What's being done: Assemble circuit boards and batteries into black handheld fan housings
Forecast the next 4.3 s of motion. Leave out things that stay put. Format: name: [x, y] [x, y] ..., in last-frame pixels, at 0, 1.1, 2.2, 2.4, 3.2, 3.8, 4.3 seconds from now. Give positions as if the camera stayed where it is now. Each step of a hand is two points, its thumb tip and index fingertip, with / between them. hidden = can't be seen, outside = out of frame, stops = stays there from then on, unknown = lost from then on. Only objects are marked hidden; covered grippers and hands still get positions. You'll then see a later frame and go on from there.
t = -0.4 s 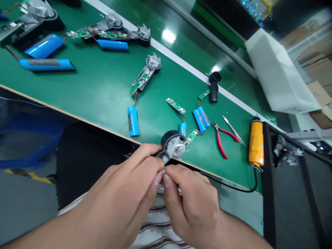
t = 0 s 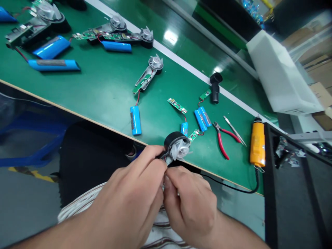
black fan housing with grey impeller: [174, 149] [172, 144] [168, 131] [168, 131] [169, 136] [172, 144] [173, 146]
left hand: [156, 175]/[165, 184] [157, 165]/[161, 178] [155, 136]/[162, 153] [157, 136]/[165, 152] [157, 147]/[163, 160] [157, 152]/[157, 170] unknown
right hand: [171, 179]/[159, 183] [171, 165]/[165, 175] [168, 142]/[164, 153] [169, 145]/[164, 151] [167, 157]/[164, 149] [171, 160]/[166, 160] [174, 165]/[171, 170]

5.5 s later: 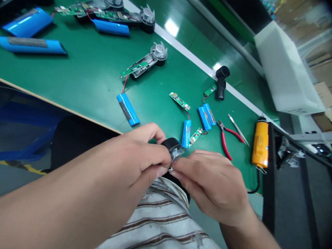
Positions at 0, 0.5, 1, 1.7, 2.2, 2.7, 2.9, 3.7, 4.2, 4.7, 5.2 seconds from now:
black fan housing with grey impeller: [173, 150] [172, 150] [172, 147] [172, 148] [171, 145] [171, 142] stops
right hand: [178, 174]/[169, 175] [177, 169]/[164, 171] [177, 167]/[164, 168] [176, 166]/[166, 166] [176, 163]/[167, 168] [174, 162]/[167, 170] [176, 157]/[171, 165] [173, 161]/[168, 172] [172, 158]/[169, 172] [175, 158]/[167, 163] [174, 158]/[169, 169]

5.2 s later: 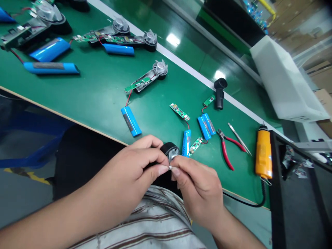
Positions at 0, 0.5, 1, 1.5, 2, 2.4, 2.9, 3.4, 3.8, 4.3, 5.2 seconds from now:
left hand: [164, 163]/[165, 178] [164, 164]/[169, 177] [161, 161]/[166, 178] [159, 161]/[164, 177] [159, 160]/[165, 176] [159, 158]/[165, 174] [159, 155]/[166, 172] [158, 156]/[163, 172] [159, 153]/[163, 171] [161, 156]/[164, 169] [163, 158]/[169, 171]
right hand: [175, 169]/[169, 180] [174, 170]/[168, 175] [172, 170]/[167, 180] [172, 170]/[164, 177] [173, 167]/[169, 180] [172, 164]/[168, 174] [170, 163]/[166, 165] [173, 166]/[166, 162] [172, 166]/[163, 163] [172, 163]/[169, 166] [173, 165]/[170, 169]

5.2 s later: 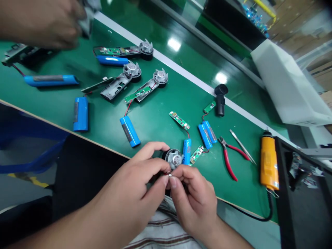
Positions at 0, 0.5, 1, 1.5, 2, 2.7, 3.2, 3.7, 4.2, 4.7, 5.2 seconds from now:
black fan housing with grey impeller: [171, 161] [170, 156] [169, 153] [169, 152] [169, 152] [169, 153] [167, 157] [168, 159] [170, 160] [169, 162] [165, 167]
left hand: [162, 171]/[169, 185] [155, 163]/[168, 166] [155, 160]/[163, 168] [154, 168]/[163, 173] [155, 165]/[162, 180] [159, 164]/[166, 177] [165, 162]/[168, 175] [168, 163]/[166, 179] [168, 161]/[168, 181] [167, 161]/[165, 184] [169, 163]/[170, 176]
right hand: [173, 179]/[170, 184] [174, 172]/[171, 178] [171, 165]/[168, 172] [170, 165]/[167, 171] [172, 165]/[168, 173] [172, 164]/[169, 172] [172, 162]/[171, 172] [172, 166]/[170, 174] [176, 167]/[174, 174] [174, 169]/[171, 178] [224, 156]/[224, 143]

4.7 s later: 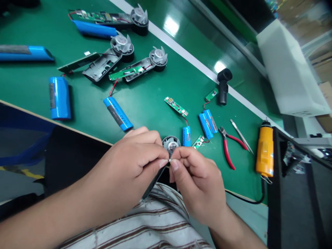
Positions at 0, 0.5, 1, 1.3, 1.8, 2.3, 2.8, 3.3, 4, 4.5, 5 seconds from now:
black fan housing with grey impeller: [167, 154] [163, 159] [161, 165] [160, 168] [158, 172] [157, 173] [156, 174] [154, 177] [151, 178] [151, 178] [166, 157]
red-handled cutting pliers: [229, 143] [229, 143] [237, 139] [193, 181] [186, 179] [186, 179] [187, 180] [181, 179] [181, 181] [182, 181] [237, 131]
left hand: [165, 152]/[163, 177] [168, 154]/[168, 168] [169, 153]/[168, 169] [168, 154]/[170, 169] [166, 153]/[171, 173] [166, 155]/[168, 176] [165, 156]/[167, 173] [164, 156]/[165, 175] [164, 157]/[163, 178] [163, 155]/[161, 178] [161, 157]/[165, 167]
right hand: [173, 161]/[169, 170] [226, 146]/[226, 132] [239, 150]/[235, 135] [192, 205]/[184, 176] [181, 198]/[171, 170] [182, 194]/[171, 180] [180, 195]/[168, 179] [182, 199]/[172, 170] [178, 199]/[168, 172] [177, 196]/[167, 188] [242, 135]/[240, 127]

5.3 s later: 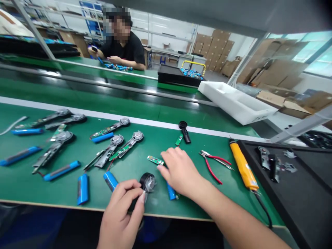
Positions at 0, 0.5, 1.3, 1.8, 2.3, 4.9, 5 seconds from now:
black fan housing with grey impeller: [144, 190] [147, 187] [150, 184] [154, 185] [156, 183] [153, 186] [154, 183]
green circuit board with wired blue battery: [156, 161] [158, 187] [162, 187] [160, 193] [167, 197] [160, 197] [159, 194]
left hand: [141, 195]/[146, 196] [144, 192]/[149, 193] [148, 191]/[153, 192] [149, 202]/[156, 195] [151, 208]/[157, 201] [151, 207]/[156, 206] [149, 201]/[154, 199]
right hand: [160, 168]/[161, 164] [160, 185]/[164, 194] [160, 190]/[166, 194] [157, 193]/[163, 201] [158, 195]/[165, 204] [155, 200]/[162, 203] [156, 198]/[162, 202]

